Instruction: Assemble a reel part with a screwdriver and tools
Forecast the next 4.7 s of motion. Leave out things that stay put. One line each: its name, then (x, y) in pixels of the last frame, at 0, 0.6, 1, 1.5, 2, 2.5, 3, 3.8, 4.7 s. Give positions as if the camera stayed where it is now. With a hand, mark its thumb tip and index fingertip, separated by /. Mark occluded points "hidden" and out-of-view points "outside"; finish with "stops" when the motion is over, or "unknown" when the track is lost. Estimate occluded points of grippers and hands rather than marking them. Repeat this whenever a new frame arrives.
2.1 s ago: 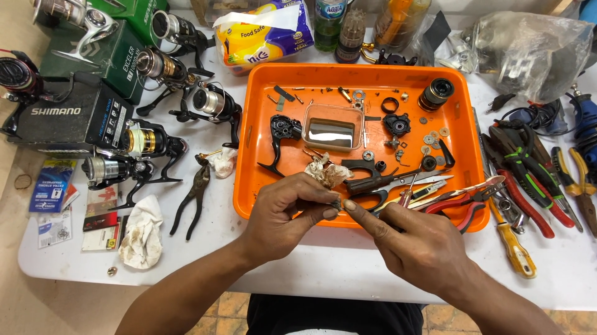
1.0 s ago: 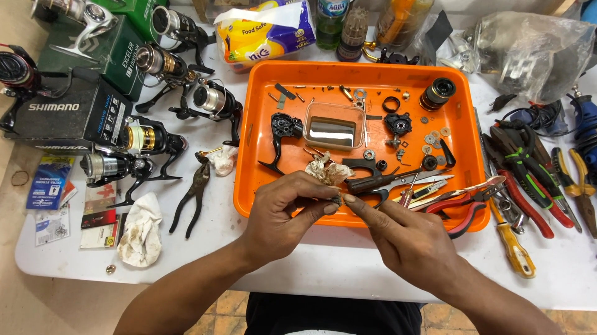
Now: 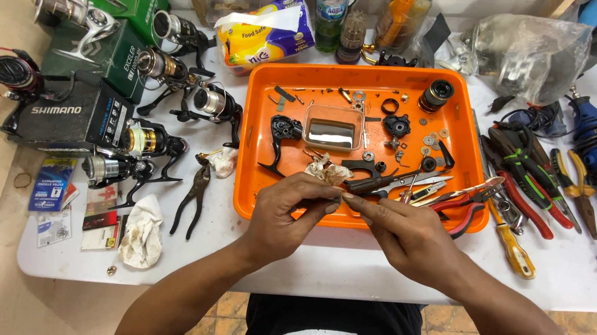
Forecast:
small metal reel gear with bearing: (338, 199) (345, 210) hidden hidden hidden hidden hidden (257, 138) (259, 137)
thin screwdriver with clear handle: hidden (364, 216) (365, 220) (384, 195) (402, 176) (405, 169) (428, 153) (465, 168) (465, 168)
craft knife with black and orange handle: hidden hidden hidden (311, 196) (311, 196) (311, 196) (306, 198) (299, 201) (323, 202)
small crumpled brown-stained tissue: (326, 171) (326, 171) (326, 171) (326, 171) (326, 171) (326, 171) (326, 171) (299, 166) hidden
left hand: (336, 206)/(340, 193) (340, 208)/(352, 206) (330, 209)/(336, 207) (352, 254)/(358, 259) (355, 260)/(355, 261) (358, 263)/(359, 264) (326, 187)/(335, 184) (251, 131)/(254, 122) (256, 136)/(262, 131)
right hand: (369, 220)/(349, 195) (374, 225)/(353, 219) (371, 227)/(358, 222) (391, 205)/(383, 188) (406, 184)/(398, 170) (417, 174)/(405, 160) (436, 154)/(435, 149) (305, 206)/(307, 197) (326, 204)/(334, 202)

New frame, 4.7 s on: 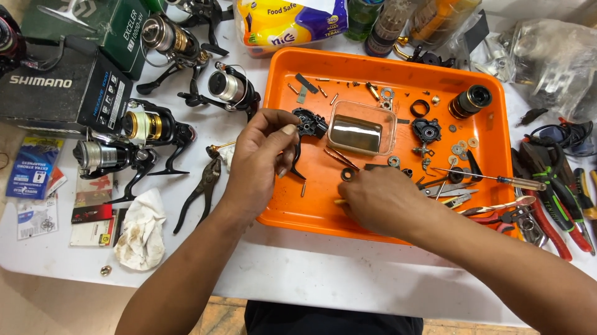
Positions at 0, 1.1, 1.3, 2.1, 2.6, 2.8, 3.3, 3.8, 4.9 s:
small metal reel gear with bearing: (293, 129) hidden hidden (344, 175) (358, 194) (365, 201) (375, 218) (345, 183) (441, 137)
craft knife with black and orange handle: (346, 202) (351, 84) (331, 88) (368, 171) (386, 206) (393, 216) (406, 229) (403, 205) (481, 147)
left hand: (290, 129)/(295, 123) (300, 135)/(305, 130) (298, 133)/(302, 131) (344, 177)/(344, 183) (360, 192)/(361, 200) (366, 200)/(366, 205) (381, 213)/(381, 219) (345, 182)/(357, 161) (438, 135)/(440, 130)
right hand: (350, 206)/(358, 204) (355, 94)/(360, 90) (331, 99)/(338, 95) (361, 177)/(357, 176) (381, 215)/(371, 199) (384, 221)/(374, 204) (388, 233)/(369, 225) (387, 211)/(378, 200) (468, 156)/(475, 119)

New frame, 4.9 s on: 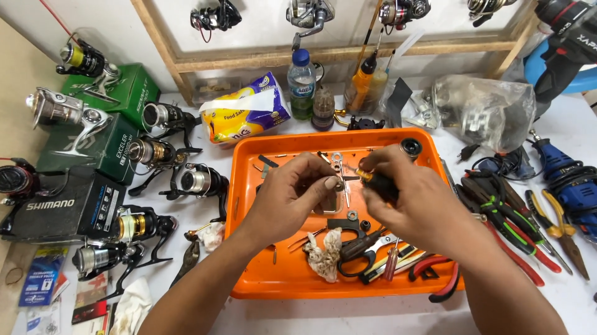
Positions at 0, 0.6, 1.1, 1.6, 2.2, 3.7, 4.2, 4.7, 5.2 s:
small metal reel gear with bearing: (338, 184) (332, 163) (335, 174) (328, 170) (333, 174) (345, 182) (343, 176) (342, 177) (347, 177)
craft knife with black and orange handle: (379, 184) (411, 186) (424, 177) (400, 173) (403, 180) (401, 171) (406, 180) (406, 177) (412, 176)
left hand: (334, 183)/(337, 178) (324, 162)/(330, 159) (334, 179)/(335, 171) (333, 181)/(332, 170) (339, 179)/(339, 171) (341, 184)/(347, 176) (341, 181)/(350, 166) (340, 181)/(345, 171) (339, 181)/(344, 170)
right hand: (369, 194)/(367, 165) (391, 190)/(374, 168) (392, 182)/(398, 169) (374, 176)/(370, 166) (373, 176)/(368, 172) (383, 172)/(365, 174) (384, 173)/(366, 177) (385, 176)/(368, 177) (389, 172)/(369, 178)

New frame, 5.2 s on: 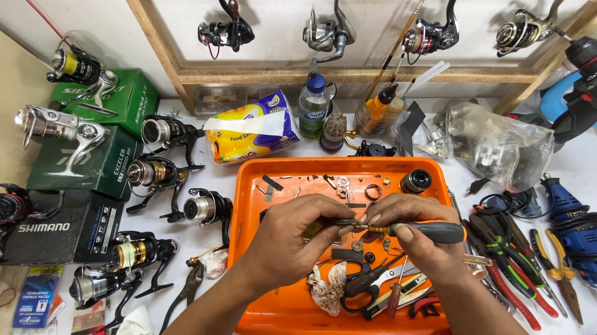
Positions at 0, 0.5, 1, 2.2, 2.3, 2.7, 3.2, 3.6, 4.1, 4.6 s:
small metal reel gear with bearing: (351, 223) (354, 224) (353, 222) (352, 209) (352, 211) (353, 219) (364, 242) (361, 245) (370, 251) (367, 251)
craft knife with black and orange handle: (423, 232) (426, 225) (424, 225) (417, 223) (418, 222) (424, 241) (434, 253) (443, 257) (440, 243) (430, 245)
left hand: (342, 227)/(348, 216) (345, 226)/(354, 216) (345, 225)/(350, 216) (349, 217)/(350, 205) (349, 219)/(350, 205) (357, 229)/(352, 214) (359, 249)/(358, 236) (360, 252)/(370, 233) (354, 254)/(364, 247) (358, 254)/(369, 247)
right hand: (398, 226)/(375, 223) (402, 221)/(378, 218) (399, 218)/(380, 218) (390, 209)/(374, 208) (390, 210)/(375, 209) (391, 224)/(380, 222) (391, 241)/(378, 238) (406, 245)/(388, 236) (400, 237)/(386, 242) (394, 235)/(382, 243)

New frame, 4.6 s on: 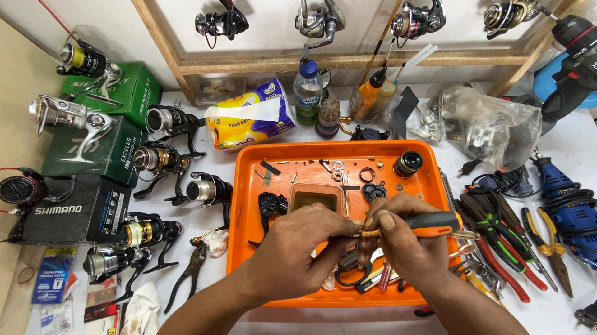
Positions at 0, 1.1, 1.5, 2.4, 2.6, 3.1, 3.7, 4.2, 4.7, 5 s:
small metal reel gear with bearing: (356, 234) (342, 221) (345, 225) (344, 219) (346, 221) (349, 218) (345, 216) stops
craft knife with black and orange handle: (418, 226) (401, 277) (405, 274) (408, 254) (416, 236) (415, 231) (405, 254) (398, 254) (408, 239) (404, 244)
left hand: (348, 237)/(359, 229) (345, 237)/(335, 221) (344, 237)/(338, 221) (341, 230)/(335, 218) (343, 231)/(334, 218) (346, 227)/(341, 217) (346, 228)/(336, 216) (343, 222)/(334, 209) (338, 219)/(339, 202) (340, 218)/(339, 202)
right hand: (383, 218)/(372, 227) (368, 258)/(371, 240) (373, 251)/(372, 238) (372, 236)/(373, 231) (380, 226)/(372, 221) (379, 215)/(380, 225) (372, 231)/(372, 228) (370, 236)/(364, 223) (376, 225)/(367, 214) (373, 230)/(367, 216)

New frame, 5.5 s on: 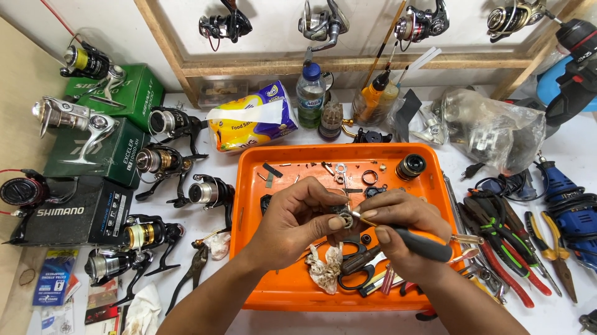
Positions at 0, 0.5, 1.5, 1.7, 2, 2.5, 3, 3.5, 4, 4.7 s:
small metal reel gear with bearing: (343, 219) (344, 224) (344, 216) (345, 218) (341, 214) (345, 211) (349, 210) (339, 205) (335, 204) (335, 202)
craft knife with black and orange handle: (409, 239) (411, 243) (405, 247) (411, 242) (428, 253) (396, 273) (410, 254) (364, 263) (367, 258) (386, 267)
left hand: (340, 221)/(338, 206) (341, 226)/(341, 212) (339, 222)/(337, 208) (340, 224)/(342, 206) (339, 223)/(334, 204) (341, 221)/(336, 206) (350, 220)/(343, 215) (339, 216)/(331, 212) (330, 211)/(320, 205) (332, 209)/(317, 207)
right hand: (377, 226)/(370, 217) (376, 231)/(366, 223) (372, 232)/(367, 220) (377, 228)/(374, 218) (396, 235)/(383, 226) (368, 249)/(368, 232) (375, 228)/(376, 224) (345, 247)/(349, 228) (348, 236)/(351, 224) (359, 246)/(369, 232)

